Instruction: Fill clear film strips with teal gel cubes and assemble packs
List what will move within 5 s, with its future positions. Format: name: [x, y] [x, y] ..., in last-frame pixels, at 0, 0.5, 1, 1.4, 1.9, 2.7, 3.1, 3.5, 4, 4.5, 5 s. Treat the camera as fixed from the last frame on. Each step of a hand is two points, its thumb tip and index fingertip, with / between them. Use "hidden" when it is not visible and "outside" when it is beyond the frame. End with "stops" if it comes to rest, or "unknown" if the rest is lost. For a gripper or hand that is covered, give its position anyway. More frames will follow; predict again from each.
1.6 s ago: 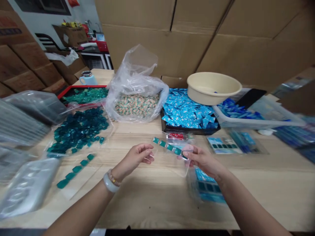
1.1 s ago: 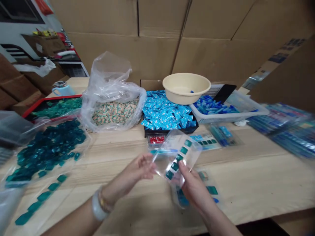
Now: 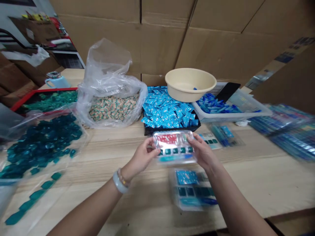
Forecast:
clear tray with five teal cubes: [175, 150] [201, 191] stops
clear tray with five teal cubes: [37, 196] [37, 196] [37, 196] [37, 196] [37, 196] [37, 196] [37, 196] [54, 203] [137, 164] [163, 151] [166, 149]
blister pack with red packet and blue pen: [175, 147] [199, 188] stops
left hand: [161, 155]/[159, 144] [182, 184]/[176, 166] [171, 160]/[172, 152] [170, 158]/[171, 151] [171, 159]/[171, 151] [169, 162]/[170, 151] [69, 198]/[71, 186] [38, 233]/[45, 229] [113, 160]/[113, 159] [151, 146]/[149, 147] [156, 141]/[153, 134]
right hand: [189, 142]/[188, 138] [214, 176]/[213, 170] [174, 138]/[170, 137] [176, 137]/[174, 139] [175, 143]/[172, 144] [176, 137]/[173, 138] [100, 148]/[107, 150] [75, 201]/[65, 199] [151, 154]/[159, 156] [171, 145]/[176, 146] [177, 140]/[178, 138]

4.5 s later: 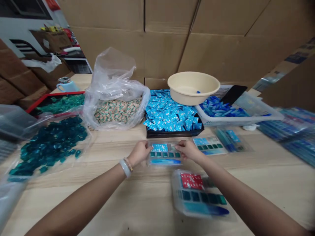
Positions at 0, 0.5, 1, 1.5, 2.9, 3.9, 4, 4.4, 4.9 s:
clear tray with five teal cubes: [165, 154] [168, 151] [180, 143] [166, 132] [210, 201] stops
blister pack with blue packet and blue pen: [165, 153] [168, 150] [179, 141] [166, 130] [207, 197] stops
small beige and green packet: hidden hidden hidden hidden [173, 147] [168, 145] [167, 143] [168, 139] [168, 137]
left hand: [153, 148]/[151, 149] [157, 143]/[154, 136] [166, 134]/[165, 134] unknown
right hand: [173, 147]/[178, 149] [179, 143]/[180, 141] [193, 133]/[189, 135] [181, 138]/[184, 135] [174, 147]/[176, 144] [169, 144]/[170, 144] [169, 143]/[170, 142] [170, 138]/[172, 138] [171, 137]/[171, 138]

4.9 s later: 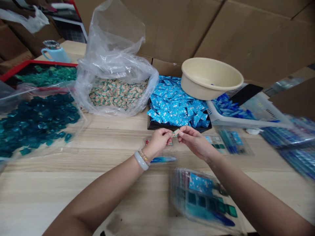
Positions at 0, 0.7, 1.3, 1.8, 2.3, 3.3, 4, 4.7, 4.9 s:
small beige and green packet: [176, 132] [171, 137] [166, 133] [172, 137] [172, 136] hidden hidden [170, 143] [170, 143]
left hand: [174, 133]/[175, 136] [170, 135]/[172, 138] [162, 131]/[164, 131] [171, 135]/[173, 136] [169, 137]/[171, 135] [168, 145]/[169, 146] [167, 146]/[169, 146] [168, 147]/[173, 144] [149, 100]/[152, 101]
right hand: [180, 134]/[179, 134] [175, 139]/[175, 140] [177, 144]/[178, 146] [171, 142]/[178, 142] [172, 138]/[176, 138] [172, 143]/[169, 146] [171, 143]/[169, 146] [176, 137]/[174, 140] [167, 92]/[168, 100]

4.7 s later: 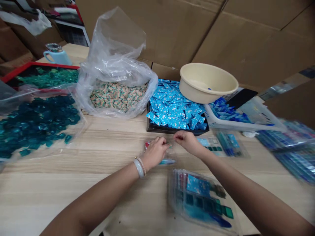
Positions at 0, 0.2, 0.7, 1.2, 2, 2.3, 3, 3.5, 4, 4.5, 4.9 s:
clear plastic blister tray: hidden hidden hidden hidden hidden hidden hidden hidden hidden outside [25, 223]
clear plastic blister tray: hidden hidden hidden hidden hidden hidden outside [102, 195] [101, 190] [101, 190] [94, 190]
left hand: [167, 149]/[172, 147] [149, 104]/[152, 104] [111, 74]/[142, 89] outside unknown
right hand: [175, 140]/[173, 142] [166, 97]/[167, 103] [125, 99]/[123, 83] [107, 186]/[108, 175] outside unknown

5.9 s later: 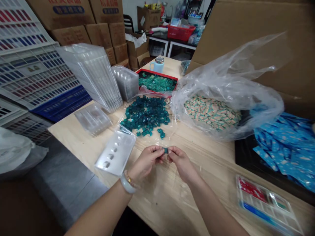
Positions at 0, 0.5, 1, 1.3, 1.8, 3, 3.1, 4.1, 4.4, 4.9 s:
teal gel cube: [166, 150] [162, 157] [150, 155] stops
teal gel cube: hidden [139, 163] [145, 170] [151, 175] [151, 162] stops
left hand: [166, 152]/[167, 155] [145, 165]/[147, 159] [145, 164]/[149, 164] [152, 170]/[154, 162] [145, 180]/[150, 174] [143, 181]/[145, 175] [146, 181]/[148, 176] [148, 181]/[149, 177] [148, 146]/[149, 144] [150, 138]/[150, 136]
right hand: [168, 151]/[168, 154] [162, 160]/[160, 154] [154, 165]/[150, 160] [151, 180]/[149, 175] [150, 164]/[149, 162] [150, 172]/[147, 167] [152, 173]/[146, 166] [155, 177]/[146, 172] [162, 138]/[159, 133] [154, 136]/[152, 132]

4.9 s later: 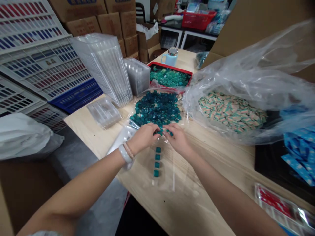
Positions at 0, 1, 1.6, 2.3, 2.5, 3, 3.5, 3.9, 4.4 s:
teal gel cube: [160, 132] [159, 180] [156, 183] stops
teal gel cube: [170, 132] hidden [204, 159] [200, 159] [199, 159] [193, 154] [194, 150] [195, 148] [196, 144]
teal gel cube: hidden hidden hidden hidden hidden [173, 131] [175, 128] [189, 144] [202, 149]
left hand: [160, 134]/[160, 132] [157, 192]/[162, 183] [199, 187]/[201, 180] [197, 189]/[199, 180] [197, 190]/[198, 179] [190, 180]/[190, 170] [173, 129]/[176, 128] [192, 144]/[192, 147] [183, 130]/[184, 129]
right hand: [164, 133]/[162, 128] [166, 195]/[161, 188] [209, 163]/[204, 158] [205, 162]/[200, 158] [204, 163]/[197, 160] [194, 157]/[189, 154] [180, 131]/[176, 127] [191, 146]/[188, 140] [205, 152]/[202, 149]

